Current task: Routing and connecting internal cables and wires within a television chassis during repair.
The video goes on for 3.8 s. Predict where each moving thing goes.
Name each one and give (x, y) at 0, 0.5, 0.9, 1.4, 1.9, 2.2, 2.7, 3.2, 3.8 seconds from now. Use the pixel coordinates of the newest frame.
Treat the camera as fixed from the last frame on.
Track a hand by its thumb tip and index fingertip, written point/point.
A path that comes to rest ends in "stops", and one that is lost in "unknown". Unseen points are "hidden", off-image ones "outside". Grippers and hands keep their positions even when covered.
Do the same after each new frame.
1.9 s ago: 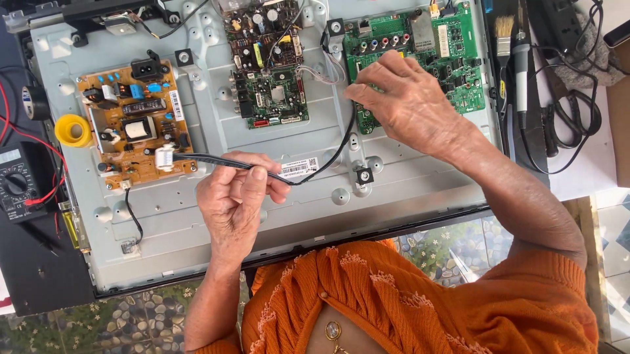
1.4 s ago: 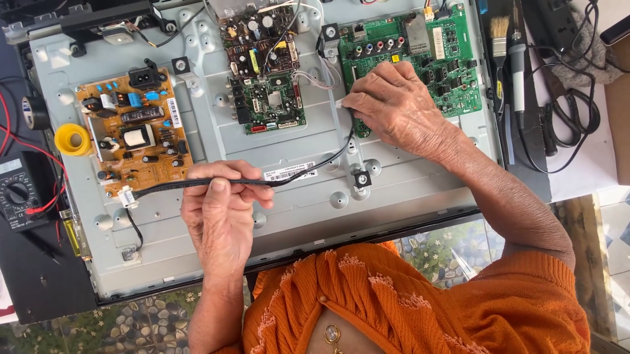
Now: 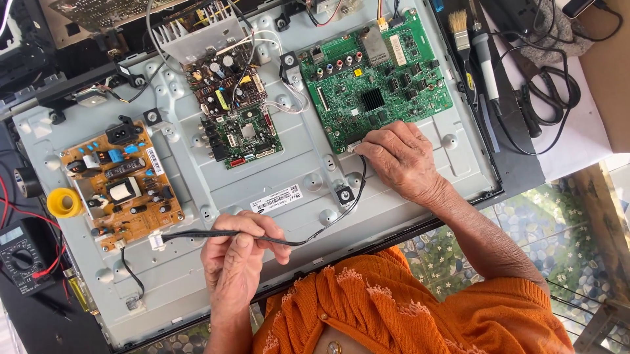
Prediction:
black cable with white connectors: (281, 242) (281, 235) (281, 234) (283, 230) (279, 221) (282, 213) stops
left hand: (245, 238)/(259, 236) (246, 228)/(260, 227) (244, 227)/(258, 227) (246, 223)/(260, 222) (236, 212)/(249, 212) (249, 207)/(252, 204) stops
right hand: (363, 146)/(356, 146) (363, 144)/(358, 141) (363, 145)/(360, 140) (366, 146)/(363, 140) (364, 143)/(364, 142) (366, 144)/(365, 141) (359, 142)/(368, 140) (359, 152)/(350, 148) (368, 150)/(358, 144)

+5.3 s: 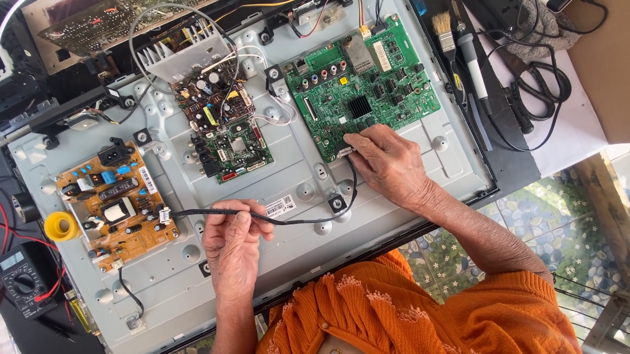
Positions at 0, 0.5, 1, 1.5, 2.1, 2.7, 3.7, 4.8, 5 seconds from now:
black cable with white connectors: (278, 222) (277, 222) (275, 222) (276, 223) (281, 223) (279, 223) (291, 218) (276, 243) (272, 238)
left hand: (244, 216)/(246, 212) (244, 217)/(246, 213) (240, 218)/(241, 215) (239, 219)/(241, 215) (246, 216)/(249, 212) (244, 216)/(247, 213) (238, 217)/(240, 210) (250, 230)/(257, 225) (249, 227)/(253, 216)
right hand: (356, 147)/(349, 135) (353, 146)/(349, 140) (358, 146)/(345, 140) (342, 151)/(342, 144) (359, 143)/(360, 144) (369, 141)/(361, 146) (352, 148)/(358, 146) (296, 190)/(294, 172) (216, 215)/(208, 193)

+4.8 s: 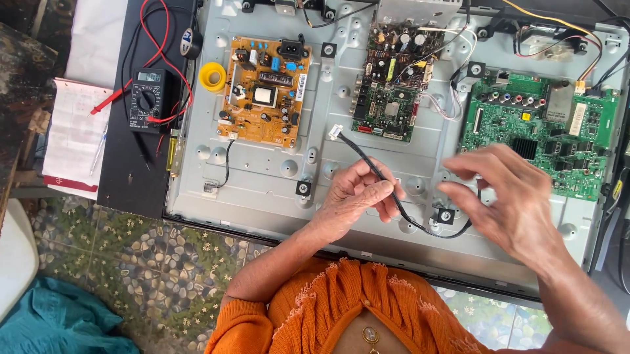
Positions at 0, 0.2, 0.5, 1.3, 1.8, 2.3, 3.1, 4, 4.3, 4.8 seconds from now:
black cable with white connectors: (402, 210) (402, 204) (393, 193) (394, 180) (380, 168) (380, 176) (379, 180) (379, 181) stops
left hand: (389, 184)/(393, 185) (391, 181)/(396, 175) (376, 171)/(381, 157) (372, 151)/(369, 146) (302, 135)/(304, 133) (281, 138)/(283, 123) (290, 131)/(291, 121) (295, 125)/(294, 120) stops
right hand: (447, 180)/(455, 164) (381, 153)/(380, 130) (319, 123)/(317, 111) (308, 105)/(305, 95) (305, 97)/(306, 81) (309, 113)/(305, 110) (309, 119)/(304, 108) (312, 123)/(310, 110) (320, 127)/(319, 115) (317, 120)/(320, 121)

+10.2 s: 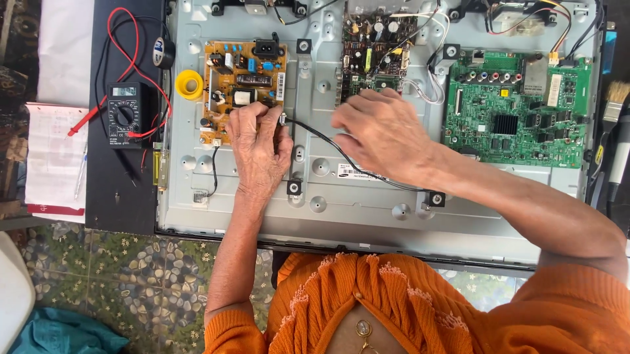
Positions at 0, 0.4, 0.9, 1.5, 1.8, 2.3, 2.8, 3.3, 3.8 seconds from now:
translucent glue stick: hidden hidden (605, 207) (605, 207) (605, 207) (605, 207) (605, 207) (615, 209) outside
left hand: (281, 125)/(279, 111) (281, 125)/(280, 112) (285, 123)/(285, 111) (292, 127)/(291, 115) (295, 126)/(294, 114) (292, 128)/(293, 115) (304, 128)/(297, 112) (301, 130)/(299, 115) (298, 131)/(298, 113)
right hand: (340, 138)/(343, 131) (428, 161)/(425, 162) (484, 151)/(488, 151) (505, 180)/(501, 177) (509, 189)/(506, 182) (512, 192)/(508, 186) outside (607, 235)/(608, 234) (624, 241)/(624, 240)

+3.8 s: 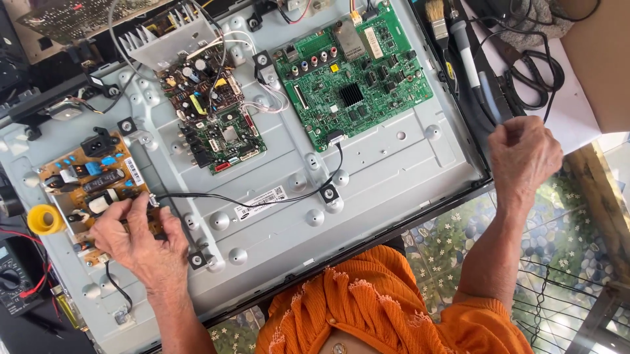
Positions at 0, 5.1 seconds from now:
left hand: (158, 208)/(145, 194) (49, 303)/(46, 301)

